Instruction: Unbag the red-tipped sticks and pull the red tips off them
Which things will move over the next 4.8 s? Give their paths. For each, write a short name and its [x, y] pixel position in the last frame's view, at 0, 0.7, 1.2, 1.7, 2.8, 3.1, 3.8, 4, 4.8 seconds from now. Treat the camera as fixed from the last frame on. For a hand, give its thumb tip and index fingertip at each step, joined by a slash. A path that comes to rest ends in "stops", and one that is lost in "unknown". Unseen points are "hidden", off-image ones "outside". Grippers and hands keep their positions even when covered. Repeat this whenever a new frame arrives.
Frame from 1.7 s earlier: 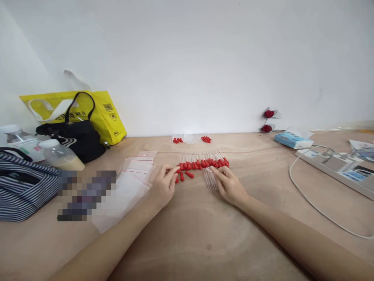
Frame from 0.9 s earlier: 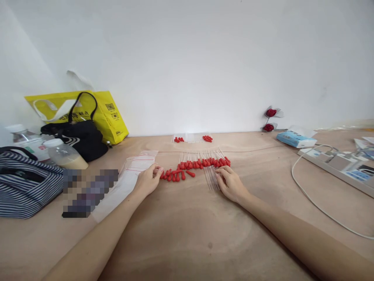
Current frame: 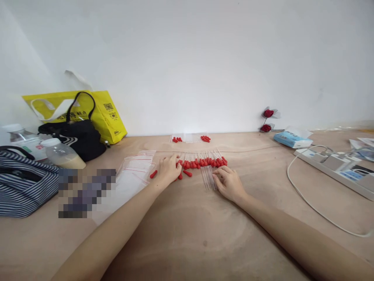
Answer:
red-tipped clear stick: [178, 163] [196, 185] [196, 185] [194, 185] [155, 170] stops
red-tipped clear stick: hidden hidden [177, 166] [177, 166] [177, 166] [177, 166] [174, 157] [187, 174] [195, 184]
left hand: [177, 164]/[179, 159] [188, 188]/[194, 187] [194, 188]/[199, 183] [185, 185]/[191, 186] [162, 168]/[160, 169] [170, 166]/[167, 168] [173, 162]/[169, 165] [184, 177]/[185, 176] [192, 185]/[197, 182]
right hand: [215, 175]/[213, 177] [202, 187]/[197, 180] [204, 186]/[196, 185] [207, 185]/[201, 185] [200, 180]/[197, 183] [194, 184]/[195, 184] [214, 176]/[212, 175] [211, 178]/[207, 168] [201, 186]/[195, 181]

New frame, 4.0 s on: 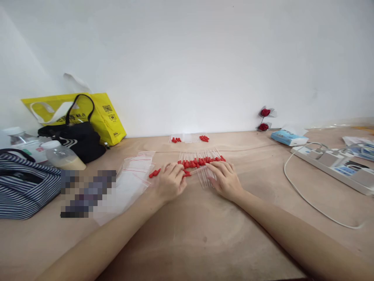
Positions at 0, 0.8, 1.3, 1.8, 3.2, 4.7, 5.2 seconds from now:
red-tipped clear stick: [186, 173] [194, 182] [194, 186] [181, 178] hidden hidden hidden
red-tipped clear stick: hidden [179, 164] [179, 164] [179, 164] [179, 162] [195, 185] [194, 186]
left hand: [183, 176]/[184, 176] [192, 184]/[196, 181] [190, 185]/[195, 187] [180, 179]/[185, 181] [179, 164]/[178, 166] [192, 185]/[197, 183] [188, 185]/[197, 184]
right hand: [210, 177]/[206, 167] [200, 184]/[194, 180] [203, 185]/[196, 185] [209, 180]/[203, 179] [196, 187]/[197, 182] [204, 185]/[197, 185] [204, 185]/[197, 186]

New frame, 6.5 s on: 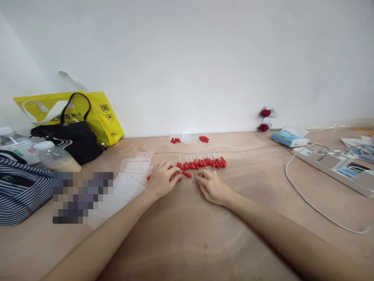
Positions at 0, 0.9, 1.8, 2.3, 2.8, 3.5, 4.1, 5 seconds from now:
red rubber tip: [186, 175] [161, 164] hidden hidden hidden hidden hidden hidden
red-tipped clear stick: [179, 165] [179, 165] [185, 173] [189, 179] [194, 185] [195, 188] [195, 189] [149, 164]
left hand: [179, 174]/[179, 173] [163, 165]/[160, 168] unknown
right hand: [201, 183]/[195, 182] [210, 176]/[206, 175] [211, 175]/[208, 175] [205, 184]/[198, 174] [204, 184]/[197, 183] [201, 190]/[197, 188] [202, 189]/[199, 189] [204, 177]/[199, 176]

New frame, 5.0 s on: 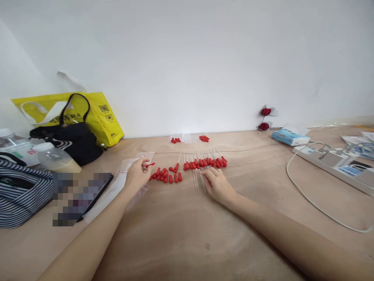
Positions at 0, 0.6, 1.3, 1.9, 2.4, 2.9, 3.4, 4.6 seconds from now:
red-tipped clear stick: [177, 166] [177, 166] [177, 159] [195, 186] [196, 186] [196, 187] [185, 183] [150, 169]
left hand: [150, 166]/[150, 161] [153, 166]/[152, 167] [178, 161]/[175, 166] [192, 187]/[192, 188] [194, 186]/[199, 179] [189, 186]/[196, 188] [183, 185]/[188, 186] [155, 167]/[155, 168]
right hand: [205, 177]/[200, 176] [197, 184]/[197, 186] [214, 175]/[211, 174] [202, 187]/[198, 181] [203, 185]/[196, 183] [203, 187]/[199, 187] [207, 184]/[203, 182] [206, 180]/[199, 180]

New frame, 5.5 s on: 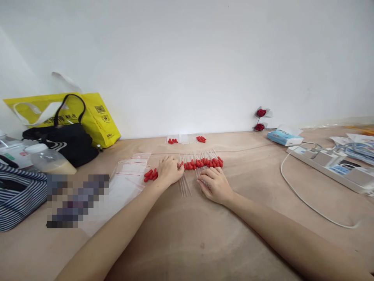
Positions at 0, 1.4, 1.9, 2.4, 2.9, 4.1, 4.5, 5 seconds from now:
red-tipped clear stick: [182, 164] [190, 190] [190, 190] [189, 190] [155, 167] hidden hidden hidden
red-tipped clear stick: hidden [182, 167] [182, 167] [182, 167] [182, 167] [181, 165] [178, 159] [189, 186]
left hand: [182, 166]/[179, 170] [184, 190]/[190, 190] [183, 190]/[190, 192] [179, 189]/[186, 191] [156, 169]/[157, 161] [183, 163]/[177, 168] [178, 162]/[175, 167] [185, 187]/[185, 189]
right hand: [200, 181]/[199, 182] [197, 190]/[192, 189] [198, 191]/[194, 190] [199, 189]/[196, 188] [204, 178]/[195, 170] [202, 183]/[197, 180] [207, 177]/[204, 172] [196, 188]/[191, 181]

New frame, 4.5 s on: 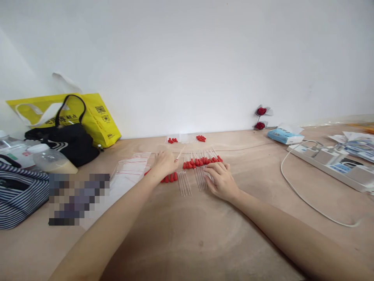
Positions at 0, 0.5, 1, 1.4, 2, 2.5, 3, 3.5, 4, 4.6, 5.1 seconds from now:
red-tipped clear stick: [177, 158] [188, 184] [188, 187] [189, 190] [172, 175] [145, 170] hidden hidden hidden hidden hidden
red-tipped clear stick: hidden hidden [184, 166] [184, 166] [184, 166] [184, 166] [184, 166] [184, 166] [184, 166] [188, 164] [185, 181]
left hand: [178, 161]/[174, 166] [184, 185]/[184, 188] [186, 187]/[191, 184] [187, 190]/[191, 190] [171, 177]/[176, 172] [153, 170]/[150, 170] [177, 184]/[172, 181] [198, 196]/[192, 176] [189, 194]/[190, 186] [193, 166]/[187, 167] [181, 184]/[181, 183]
right hand: [207, 176]/[203, 171] [195, 187]/[190, 180] [195, 188]/[191, 185] [196, 190]/[195, 190] [203, 183]/[195, 176] [197, 182]/[191, 183] [191, 187]/[187, 185] [203, 177]/[198, 175] [208, 173]/[204, 173] [206, 175]/[203, 176] [198, 184]/[194, 172]

